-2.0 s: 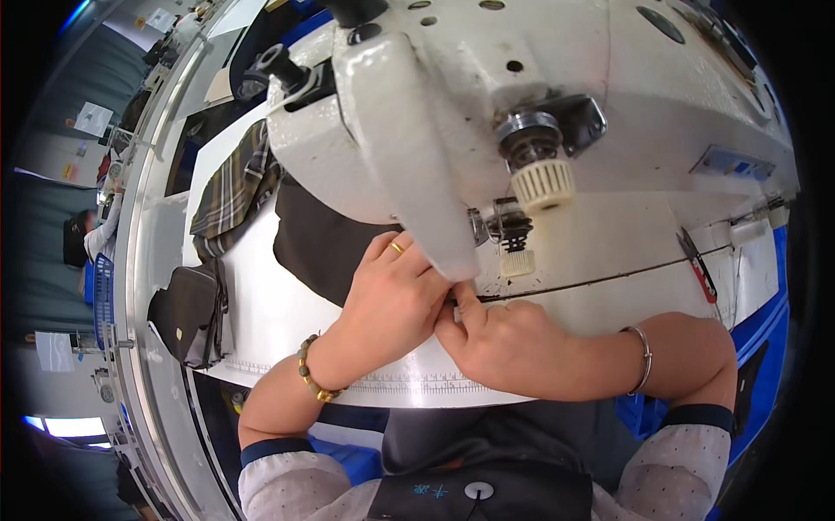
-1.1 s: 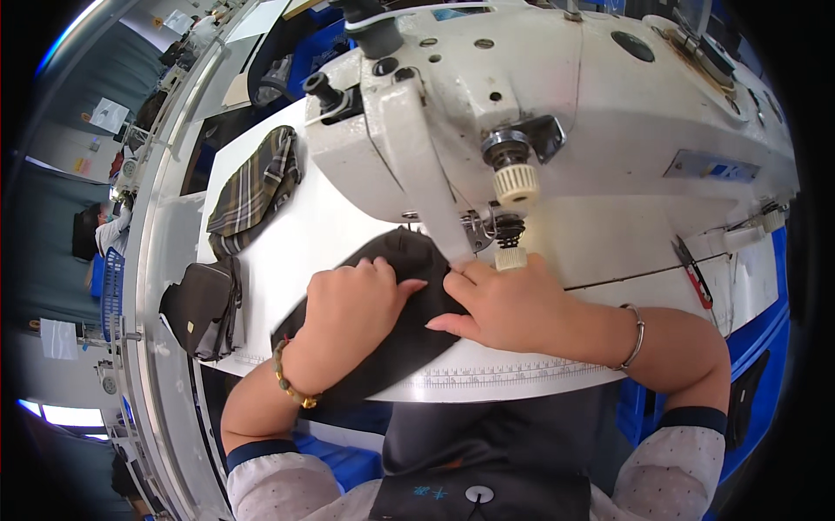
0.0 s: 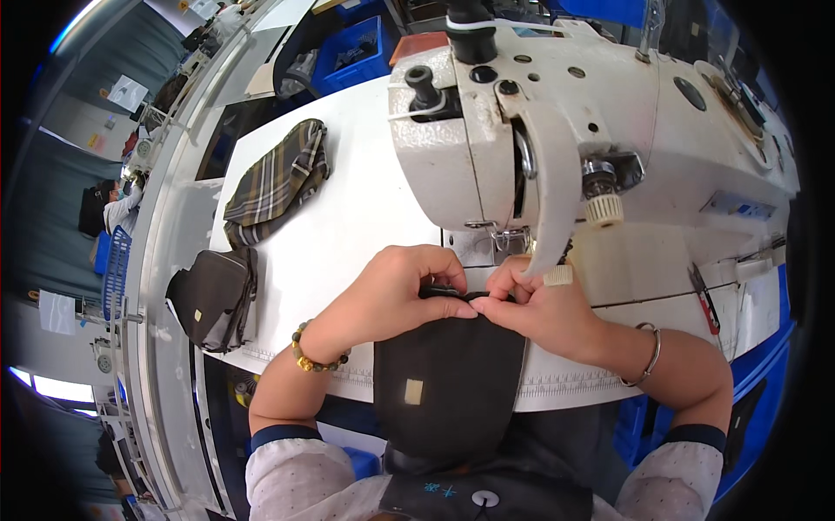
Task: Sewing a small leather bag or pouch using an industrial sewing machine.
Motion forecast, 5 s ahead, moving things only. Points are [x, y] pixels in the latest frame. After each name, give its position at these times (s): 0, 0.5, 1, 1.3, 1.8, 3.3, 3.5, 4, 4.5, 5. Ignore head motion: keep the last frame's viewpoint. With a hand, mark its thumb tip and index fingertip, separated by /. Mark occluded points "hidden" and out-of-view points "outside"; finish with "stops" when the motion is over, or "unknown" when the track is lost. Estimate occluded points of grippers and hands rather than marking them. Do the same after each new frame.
dark brown fabric panel with label: [446, 378] [441, 384] [428, 382] [406, 373] [378, 353] [382, 230] [376, 219] [370, 227] [403, 278] [433, 303]
left hand: [466, 313]/[455, 292] [460, 326]/[457, 313] [459, 340]/[466, 324] [440, 330]/[451, 318] [447, 301]/[427, 278] [484, 237]/[465, 229] [474, 234]/[472, 221] [462, 268]/[483, 254] [474, 302]/[488, 255] [453, 422]/[470, 374]
right hand: [478, 307]/[498, 304] [477, 323]/[500, 318] [472, 339]/[490, 338] [480, 306]/[490, 305] [486, 328]/[467, 317] [516, 309]/[494, 266] [514, 307]/[493, 262] [508, 317]/[493, 290] [514, 332]/[503, 308] [531, 353]/[529, 344]

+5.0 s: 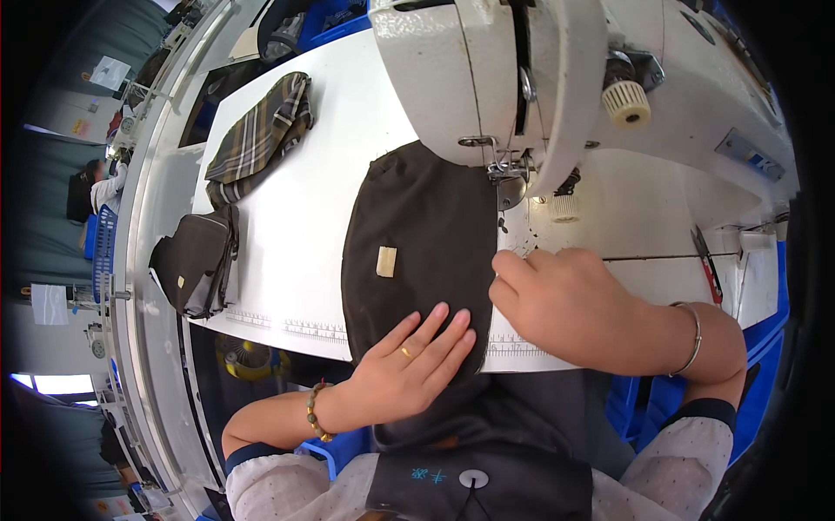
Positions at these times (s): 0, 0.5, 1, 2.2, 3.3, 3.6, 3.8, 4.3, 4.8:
dark brown fabric panel with label: [424, 254] [423, 251] [426, 217] [390, 160] [388, 213] [388, 207] [385, 205] [527, 331] [703, 433]
left hand: [447, 385]/[464, 332] [445, 348]/[461, 322] [473, 311]/[499, 265] [467, 221]/[476, 204] [492, 254]/[490, 215] [491, 243]/[490, 212] [479, 243]/[482, 221] [491, 391]/[491, 367] [437, 317]/[441, 297]
right hand: [531, 309]/[528, 298] [488, 372]/[489, 356] [499, 336]/[496, 314] [522, 278]/[506, 251] [507, 308]/[523, 319] [496, 302]/[517, 309] [490, 292]/[514, 292] [594, 365]/[583, 349] [695, 478]/[701, 473]

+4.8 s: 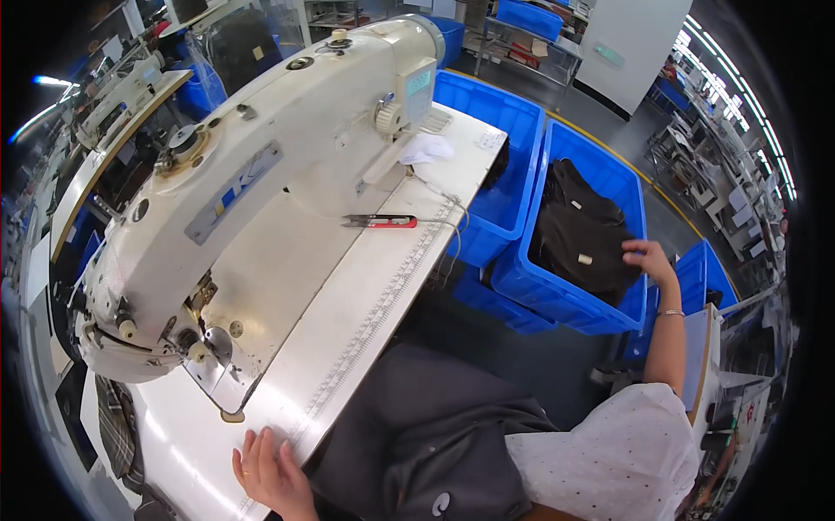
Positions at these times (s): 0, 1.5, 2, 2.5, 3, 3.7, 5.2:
plaid fabric panel: [117, 423] [108, 420] [108, 426] [103, 420] [76, 457] [229, 445] [213, 405]
dark brown fabric panel with label: outside outside outside outside outside outside [256, 465]
left hand: [277, 445]/[264, 434] [126, 413]/[132, 420] [118, 404]/[121, 407] [108, 416]/[110, 422] [77, 477]/[77, 465] [275, 436]/[225, 409] [226, 445]/[187, 421]
right hand: [625, 259]/[624, 250] [281, 408]/[271, 416] [282, 407]/[269, 416] [283, 407]/[269, 416] [276, 416]/[267, 414] [260, 408]/[233, 385] [261, 422]/[259, 418]

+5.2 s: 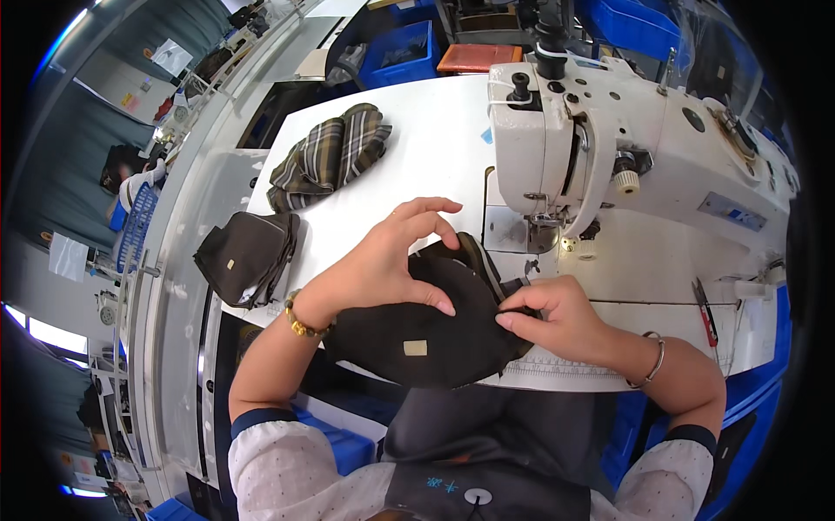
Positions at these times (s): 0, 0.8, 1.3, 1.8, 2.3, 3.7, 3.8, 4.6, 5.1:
plaid fabric panel: [480, 260] [453, 287] hidden hidden hidden hidden hidden hidden hidden
dark brown fabric panel with label: [424, 323] [452, 346] [459, 346] [462, 344] [468, 341] [445, 324] [445, 324] [459, 328] [419, 315]
left hand: [450, 300]/[448, 246] [438, 338]/[436, 328] [490, 312]/[487, 297] [494, 312]/[480, 303] [496, 309]/[496, 299] [462, 269]/[460, 264] [462, 270]/[460, 265] [473, 265]/[466, 265] [477, 268]/[470, 263]
right hand: [503, 322]/[500, 315] [514, 324]/[532, 317] [518, 305]/[536, 306] [518, 306]/[537, 305] [514, 300]/[524, 294] [507, 310]/[518, 306] [508, 309]/[519, 306] [514, 302]/[522, 297] [517, 323]/[498, 314]

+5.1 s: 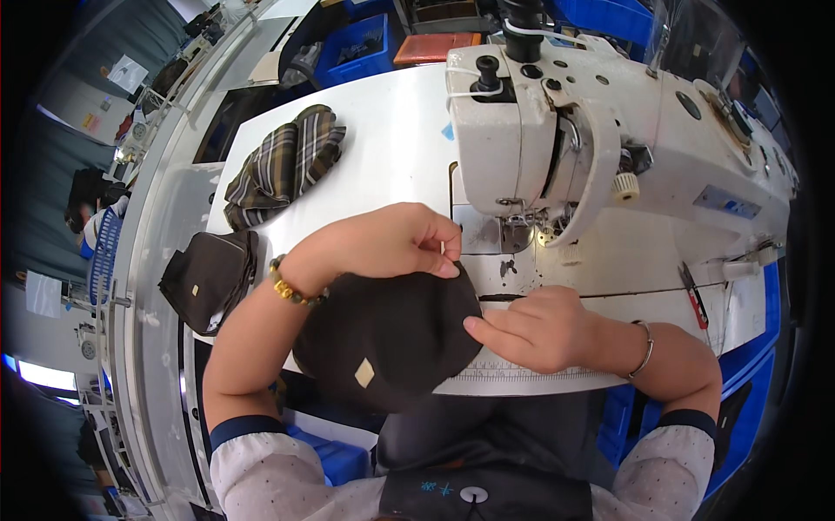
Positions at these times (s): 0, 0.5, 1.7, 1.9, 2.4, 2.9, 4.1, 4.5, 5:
plaid fabric panel: hidden [408, 333] [322, 276] [321, 279] [322, 280] [328, 281] hidden [439, 357] [457, 338]
dark brown fabric panel with label: [391, 332] [416, 275] [384, 231] [381, 231] [381, 236] [393, 238] [392, 247] [412, 265] [427, 252]
left hand: [449, 275]/[440, 270] [479, 221]/[492, 199] [448, 255]/[471, 253] [456, 258]/[480, 249] [476, 264]/[490, 251] [474, 281]/[482, 269] [456, 279]/[479, 251] [474, 278]/[495, 266] [462, 296]/[492, 260]
right hand: [498, 330]/[476, 324] [513, 294]/[497, 263] [511, 300]/[491, 261] [515, 308]/[494, 272] [515, 313]/[499, 280] [509, 326]/[495, 297] [494, 314]/[480, 282] [479, 340]/[488, 298] [486, 333]/[498, 295]

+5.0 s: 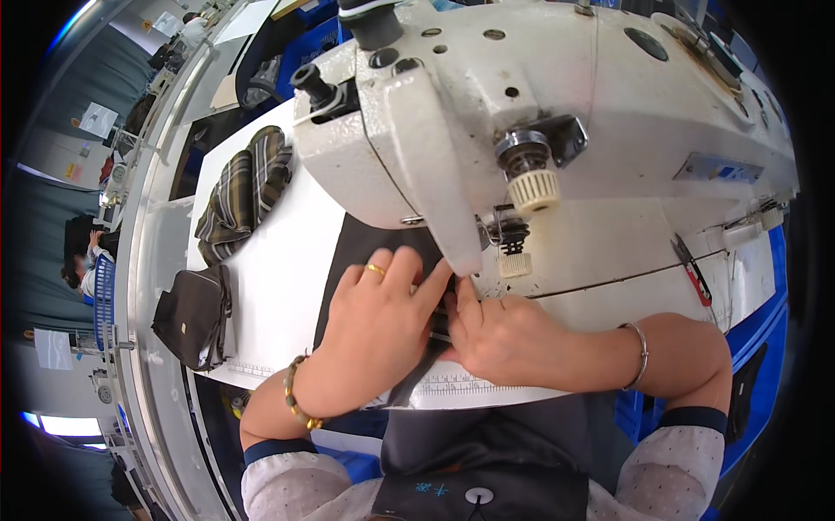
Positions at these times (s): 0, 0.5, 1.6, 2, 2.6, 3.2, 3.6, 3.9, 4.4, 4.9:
plaid fabric panel: [424, 352] hidden hidden hidden hidden [331, 281] [339, 281] [344, 286] [346, 257] [344, 260]
dark brown fabric panel with label: [381, 267] [395, 289] [397, 270] [397, 271] [376, 240] [378, 229] [373, 231] [370, 229] [350, 199] [349, 196]
left hand: [422, 308]/[449, 266] [431, 360]/[455, 302] [440, 353]/[456, 313] [433, 354]/[465, 307] [447, 292]/[459, 252] [420, 310]/[439, 290] [435, 317]/[445, 297] [441, 317]/[457, 295] [441, 273]/[449, 247] [436, 267]/[449, 246]
right hand: [459, 340]/[466, 300] [472, 357]/[475, 337] [481, 354]/[478, 334] [479, 363]/[479, 343] [484, 319]/[475, 298] [477, 335]/[469, 318] [480, 348]/[479, 332] [482, 348]/[480, 330] [484, 292]/[479, 273] [473, 318]/[457, 291]

